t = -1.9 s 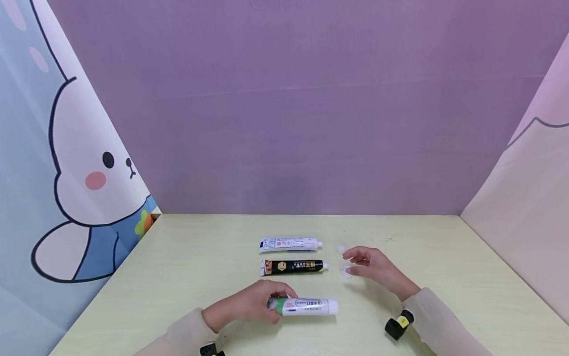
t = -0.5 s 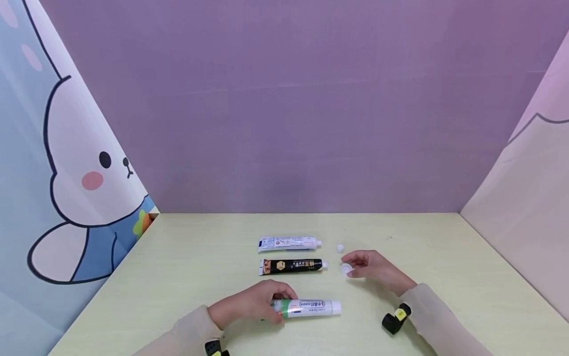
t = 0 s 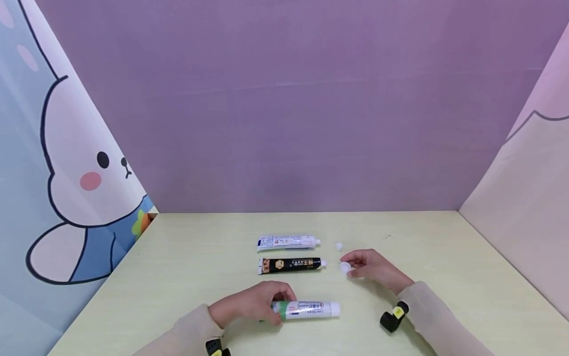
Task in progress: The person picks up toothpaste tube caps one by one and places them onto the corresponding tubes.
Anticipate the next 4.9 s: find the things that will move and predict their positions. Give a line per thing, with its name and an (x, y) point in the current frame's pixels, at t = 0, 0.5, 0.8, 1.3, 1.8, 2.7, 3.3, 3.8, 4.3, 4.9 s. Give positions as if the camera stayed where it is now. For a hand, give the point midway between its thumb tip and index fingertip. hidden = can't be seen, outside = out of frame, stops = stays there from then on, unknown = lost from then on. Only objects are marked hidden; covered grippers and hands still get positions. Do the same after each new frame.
left hand: (286, 316) (286, 315) (288, 314) (288, 313) (289, 309) (289, 275) (288, 263) stops

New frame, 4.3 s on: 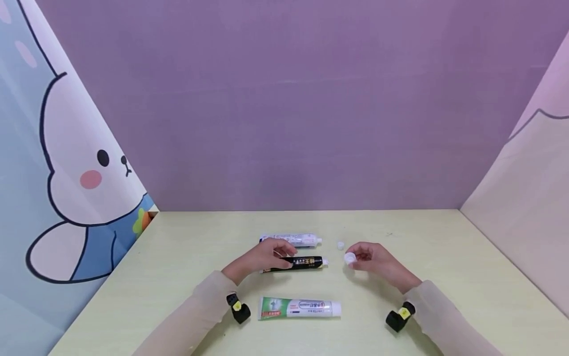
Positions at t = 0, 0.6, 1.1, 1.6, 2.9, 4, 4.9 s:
right hand: (347, 262) (348, 261) (347, 261) (346, 261) (349, 259) (338, 257) (332, 262)

